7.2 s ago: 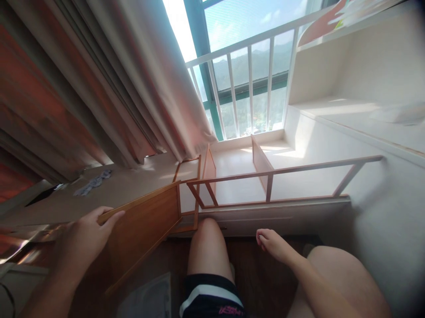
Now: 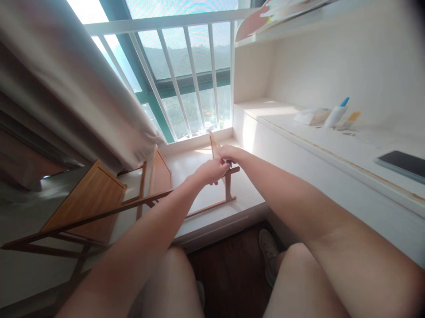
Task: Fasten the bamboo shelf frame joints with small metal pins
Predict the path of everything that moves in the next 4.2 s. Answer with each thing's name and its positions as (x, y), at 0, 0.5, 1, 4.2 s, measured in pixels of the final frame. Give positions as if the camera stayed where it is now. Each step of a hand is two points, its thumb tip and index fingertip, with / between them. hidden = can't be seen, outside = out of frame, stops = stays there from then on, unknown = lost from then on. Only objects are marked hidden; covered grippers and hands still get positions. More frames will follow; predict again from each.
loose bamboo shelf panel: (218, 154) (217, 155) (218, 154) (227, 168)
bamboo rack frame with attached shelves: (154, 196) (155, 197) (160, 197) (166, 198)
left hand: (227, 166)/(226, 169) (228, 166)/(228, 172) (239, 165)/(231, 173) (231, 166)/(228, 178)
right hand: (215, 159)/(219, 159) (219, 166)/(223, 167) (217, 163)/(225, 168) (238, 211)/(239, 211)

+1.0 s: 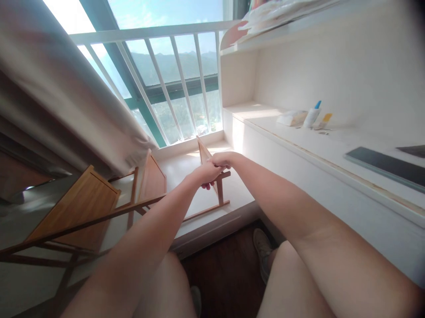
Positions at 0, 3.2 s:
loose bamboo shelf panel: (207, 156) (216, 170)
right hand: (206, 165)/(214, 171) (230, 211)/(230, 212)

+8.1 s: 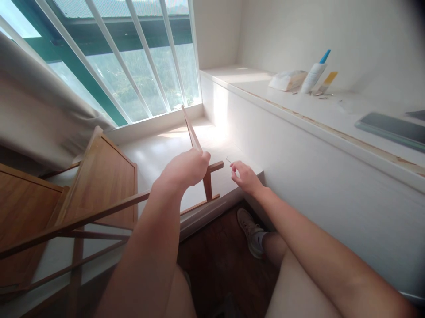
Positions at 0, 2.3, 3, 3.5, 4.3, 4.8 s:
loose bamboo shelf panel: (196, 148) hidden (203, 145) (202, 144) (205, 145) (206, 147)
bamboo rack frame with attached shelves: (103, 208) hidden (138, 189) (136, 189) (140, 189) (136, 194)
right hand: (233, 174)/(233, 175) (216, 203)/(214, 206) (216, 201)/(215, 204) (215, 201)/(216, 196) (214, 203)/(212, 191) (215, 205)/(212, 195)

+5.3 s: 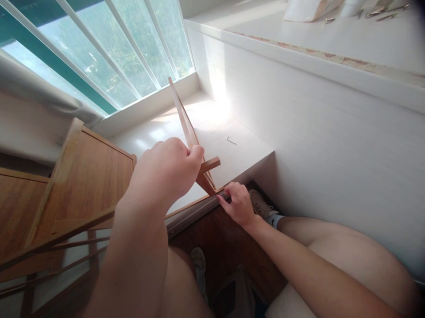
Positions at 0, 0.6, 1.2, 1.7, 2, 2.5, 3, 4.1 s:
bamboo rack frame with attached shelves: (86, 217) (88, 220) (90, 220) (89, 219) (90, 220) (94, 222) stops
left hand: (196, 151)/(182, 176) (197, 151)/(181, 174) (199, 150)/(181, 174) (198, 150)/(187, 147) (202, 149)/(200, 154) (221, 164)/(203, 156) (220, 165)/(203, 157) (223, 164)/(204, 159)
right hand: (219, 195)/(224, 196) (218, 195)/(218, 206) stops

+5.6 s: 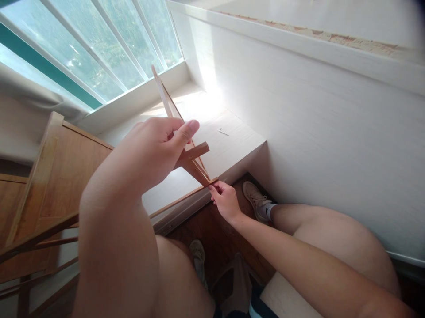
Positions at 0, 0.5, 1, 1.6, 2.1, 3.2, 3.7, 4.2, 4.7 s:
bamboo rack frame with attached shelves: (66, 217) (69, 210) (73, 204) (72, 205) (72, 207) (72, 213) (71, 213) stops
left hand: (198, 127)/(184, 153) (188, 139)/(181, 153) (186, 143)/(183, 154) (183, 139)/(182, 153) (183, 138)/(180, 153) (179, 140)/(177, 155) (181, 141)/(175, 155) (181, 137)/(177, 152) (180, 141)/(175, 154)

